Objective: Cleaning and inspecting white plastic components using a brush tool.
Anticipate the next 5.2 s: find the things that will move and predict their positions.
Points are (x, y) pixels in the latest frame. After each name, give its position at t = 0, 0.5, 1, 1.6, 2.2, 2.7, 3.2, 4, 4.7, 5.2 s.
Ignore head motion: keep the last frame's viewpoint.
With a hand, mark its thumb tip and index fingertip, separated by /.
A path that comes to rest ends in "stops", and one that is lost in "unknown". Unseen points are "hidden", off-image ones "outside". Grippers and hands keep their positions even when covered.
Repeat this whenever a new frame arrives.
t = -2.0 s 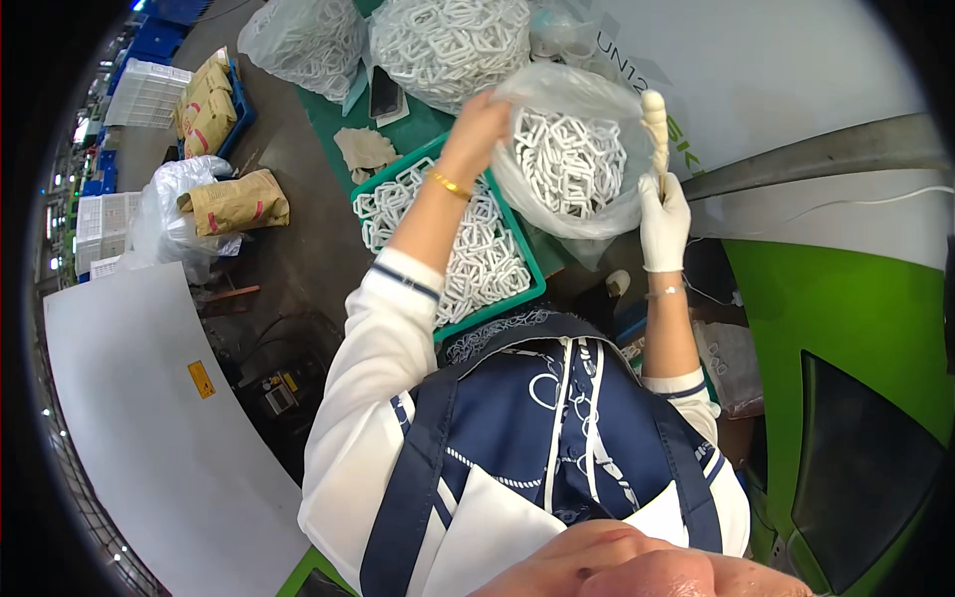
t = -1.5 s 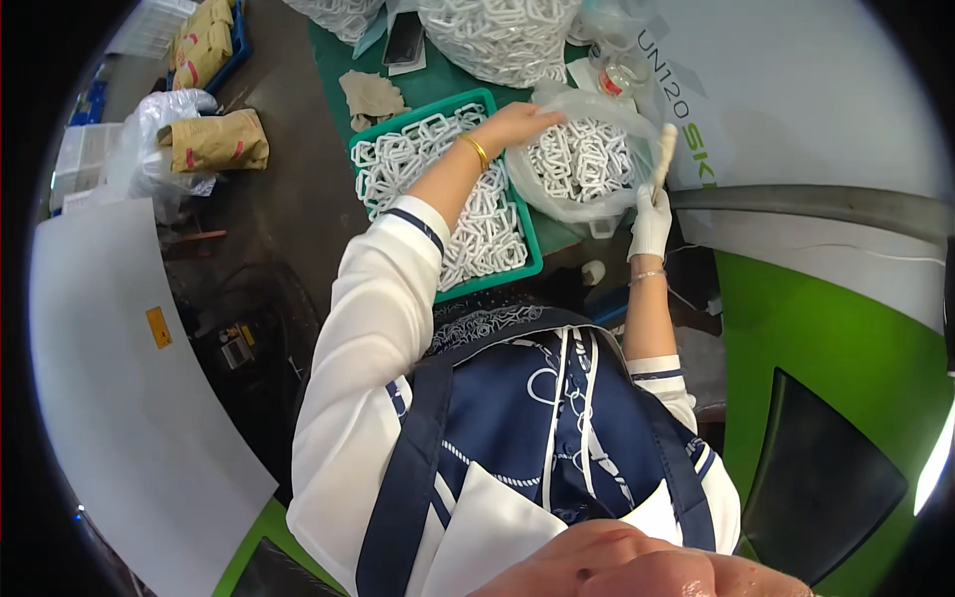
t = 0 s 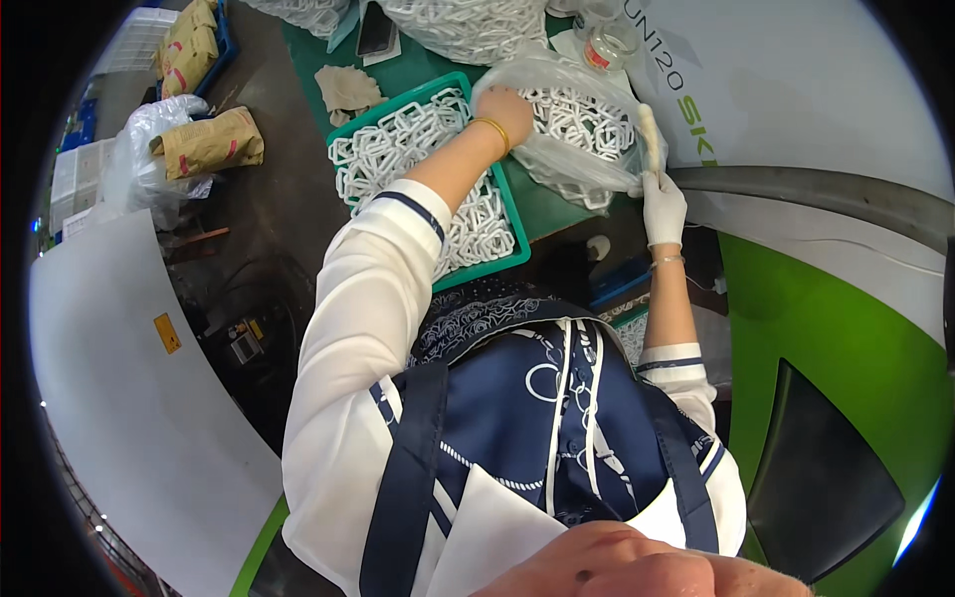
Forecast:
cream cloth-wrapped brush tool: (651, 143) (655, 141) (654, 141) (652, 158) (588, 152) (602, 141) (628, 173) (609, 168) (595, 160) (605, 169)
left hand: (524, 120)/(519, 115) (580, 137)/(589, 111) (570, 123)/(582, 103) (549, 141)/(547, 135) (556, 200)/(552, 176) (551, 186)/(545, 165) (445, 158)/(427, 129) (363, 165)/(344, 151) (456, 137)/(443, 119) (405, 249)/(387, 218)
right hand: (644, 171)/(642, 176) (652, 170)/(652, 171) (654, 173)/(654, 173) (654, 188)/(650, 191) (606, 169)/(611, 171) (618, 161)/(620, 164) (644, 201)/(644, 200) (630, 195)/(626, 192) (617, 189)/(614, 187) (627, 198)/(625, 196)

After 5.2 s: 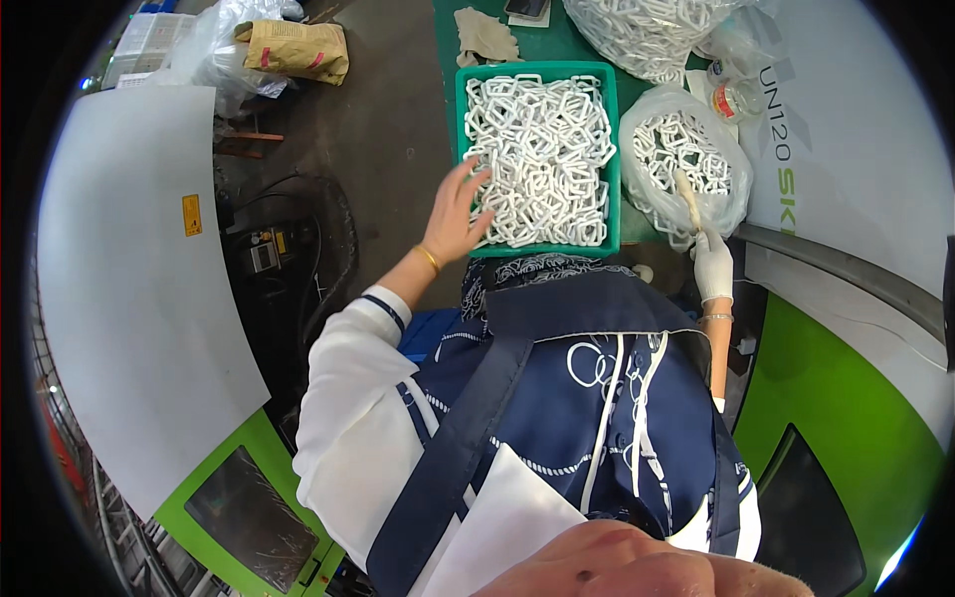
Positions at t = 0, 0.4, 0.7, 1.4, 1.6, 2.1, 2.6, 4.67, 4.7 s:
cream cloth-wrapped brush tool: (689, 200) (680, 192) (677, 192) (678, 203) (664, 188) (603, 111) outside (682, 176) (682, 176)
bunch of white plastic clips: hidden hidden hidden hidden (547, 142) (575, 162) (547, 151) (593, 112) (593, 114)
left hand: (492, 204)/(488, 167) (528, 166)/(520, 137) (537, 139)/(535, 124) (559, 153)/(556, 140) (558, 155)/(550, 144) (592, 168)/(578, 161) (557, 149)/(548, 150) (588, 110)/(605, 99) (587, 110)/(603, 100)
right hand: (701, 232)/(697, 230) (693, 222)/(690, 219) (692, 226)/(690, 223) (690, 234)/(687, 229) (672, 222)/(673, 217) (614, 150)/(613, 152) outside (678, 218)/(676, 212) (678, 219)/(676, 213)

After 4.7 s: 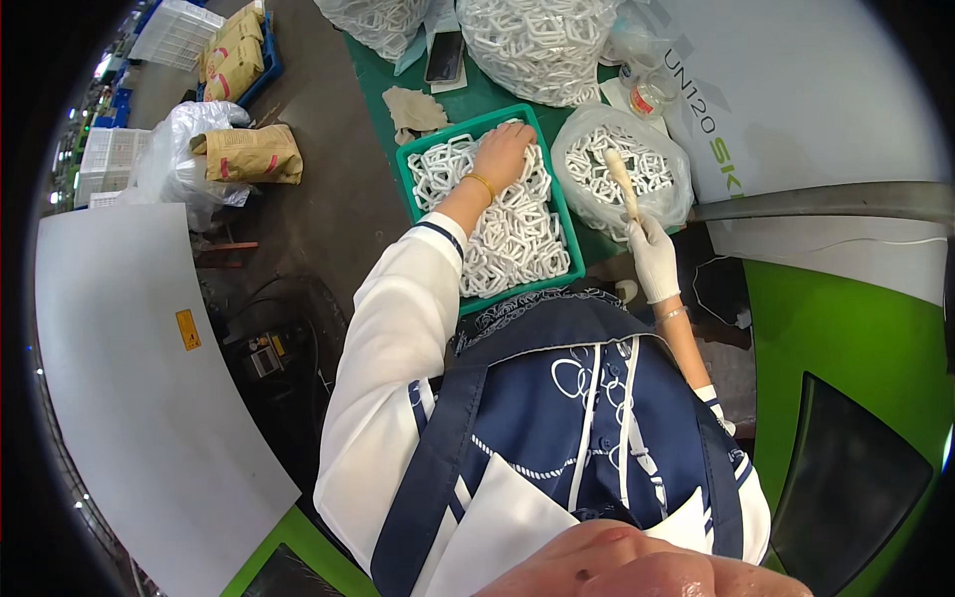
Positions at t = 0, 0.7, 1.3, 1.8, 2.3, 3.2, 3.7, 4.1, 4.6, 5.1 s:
cream cloth-wrapped brush tool: (622, 184) (602, 157) (609, 151) (601, 156) (573, 189) (646, 153) (630, 152) (656, 147) (622, 182) (717, 189)
bunch of white plastic clips: (528, 154) (552, 169) (583, 183) (583, 200) (594, 178) (596, 185) (592, 187) (596, 191) (578, 186) (595, 139)
left hand: (522, 152)/(534, 138) (551, 172)/(555, 151) (585, 182)/(594, 175) (590, 183)/(610, 182) (582, 173)/(599, 164) (591, 175)/(616, 165) (595, 180)/(613, 167) (597, 188)/(610, 172) (582, 183)/(593, 167) (606, 138)/(612, 114)
right hand: (630, 224)/(628, 219) (602, 204)/(604, 194) (613, 206)/(609, 201) (601, 208)/(608, 200) (611, 230)/(608, 224) (630, 205)/(631, 195) (610, 210)/(628, 197) (629, 204)/(640, 199) (636, 231)/(631, 231) (706, 233)/(691, 234)

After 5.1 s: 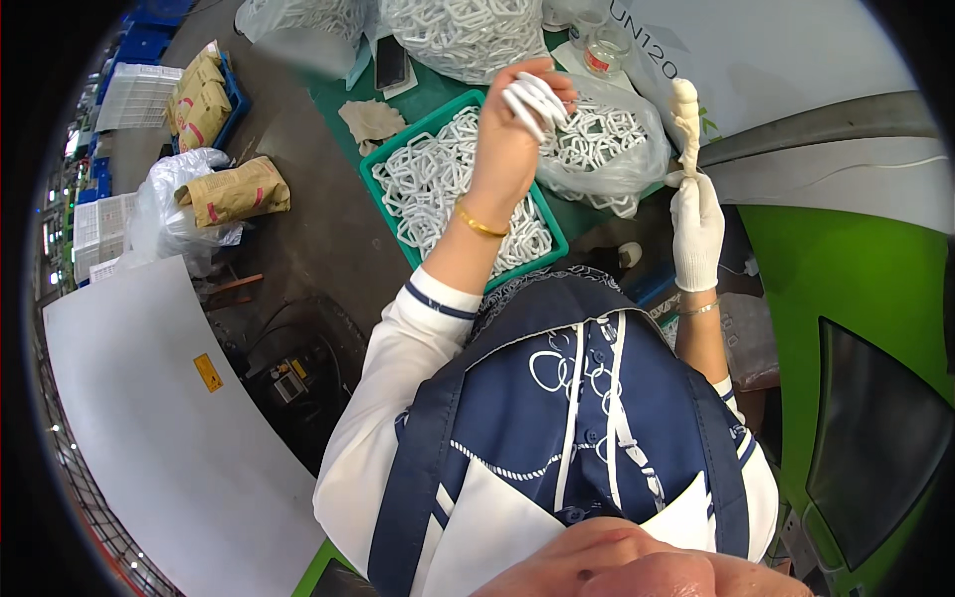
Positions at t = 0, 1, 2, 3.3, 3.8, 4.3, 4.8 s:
cream cloth-wrapped brush tool: (688, 128) (609, 150) (599, 155) (548, 160) (580, 154) (588, 157) (548, 162)
bunch of white plastic clips: hidden hidden (497, 151) (509, 153) (514, 171) (470, 130) (470, 152)
left hand: (547, 100)/(548, 73) (494, 173)/(493, 158) (496, 159)/(494, 150) (498, 152)/(495, 147) (518, 187)/(511, 176) (466, 143)/(471, 133) (461, 159)/(460, 145)
right hand: (686, 179)/(669, 183) (624, 175)/(625, 177) (620, 186)/(616, 182) (576, 195)/(572, 191) (601, 193)/(595, 191) (607, 194)/(603, 187) (577, 195)/(574, 190)

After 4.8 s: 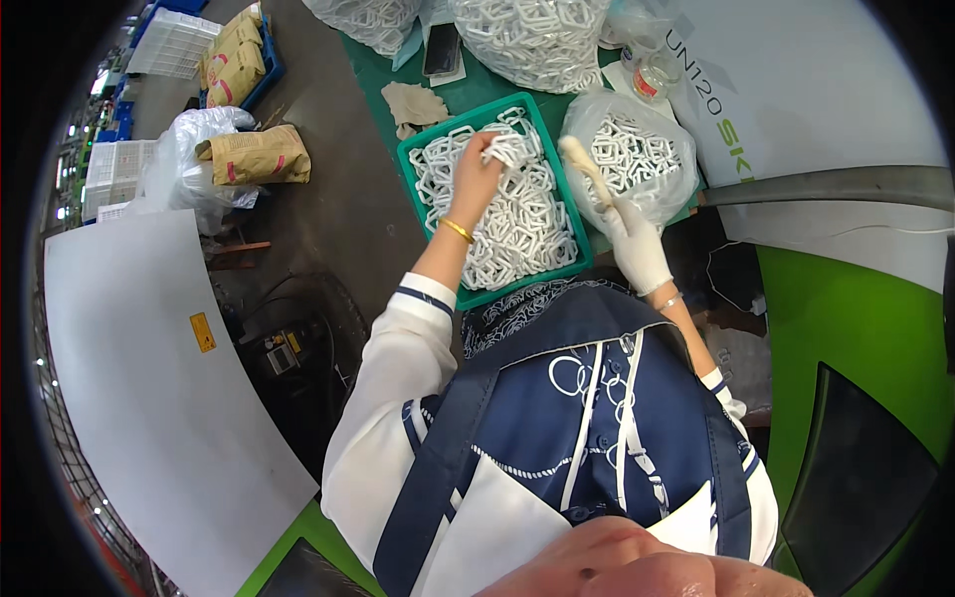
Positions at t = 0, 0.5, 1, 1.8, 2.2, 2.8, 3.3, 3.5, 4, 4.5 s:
cream cloth-wrapped brush tool: (589, 172) (601, 134) (605, 134) (637, 133) (647, 132) (667, 163) (724, 164) (714, 181) (662, 195) (603, 165)
bunch of white plastic clips: (510, 149) (574, 177) (588, 180) (586, 174) (593, 176) (590, 172) (617, 143) hidden hidden hidden
left hand: (500, 155)/(500, 141) (569, 160)/(579, 152) (589, 175)/(596, 166) (598, 157)/(616, 157) (599, 171)/(614, 162) (594, 172)/(607, 149) (613, 153)/(608, 117) (557, 165)/(548, 122) (532, 168)/(531, 133) (531, 165)/(532, 130)
right hand: (613, 209)/(610, 204) (576, 206)/(596, 178) (591, 205)/(606, 181) (610, 194)/(633, 172) (616, 196)/(633, 186) (665, 212)/(658, 212) (715, 210)/(702, 207) (708, 224)/(697, 222) (665, 222)/(664, 220) (617, 187)/(614, 187)

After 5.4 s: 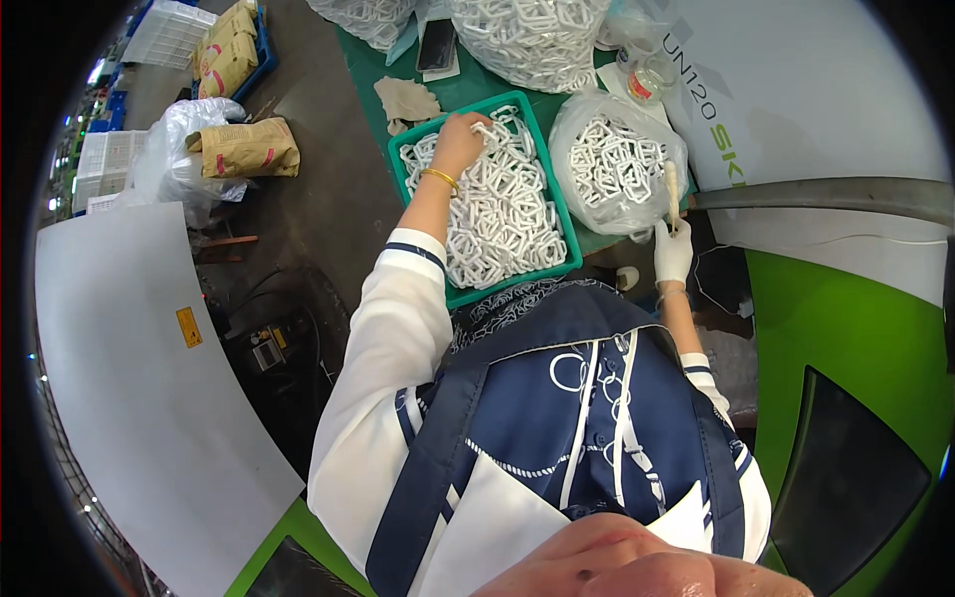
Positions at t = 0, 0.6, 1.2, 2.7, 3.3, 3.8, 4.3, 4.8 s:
cream cloth-wrapped brush tool: (673, 194) (675, 196) (583, 147) (598, 136) (622, 151) (713, 169) (683, 191) (661, 182)
bunch of white plastic clips: (483, 134) (525, 146) (539, 140) (580, 177) (580, 173) (609, 131) hidden hidden
left hand: (481, 135)/(490, 124) (513, 143)/(521, 130) (539, 145)/(545, 126) (590, 167)/(612, 156) (582, 162)/(603, 145) (598, 135)/(605, 117) (487, 124)/(489, 108) (511, 153)/(511, 137)
right hand: (660, 221)/(673, 221) (662, 225)/(669, 222) (590, 196)/(590, 187) (598, 191)/(625, 175) (645, 196)/(643, 190) (707, 211)/(694, 212) (683, 229)/(676, 233) (669, 222)/(663, 226)

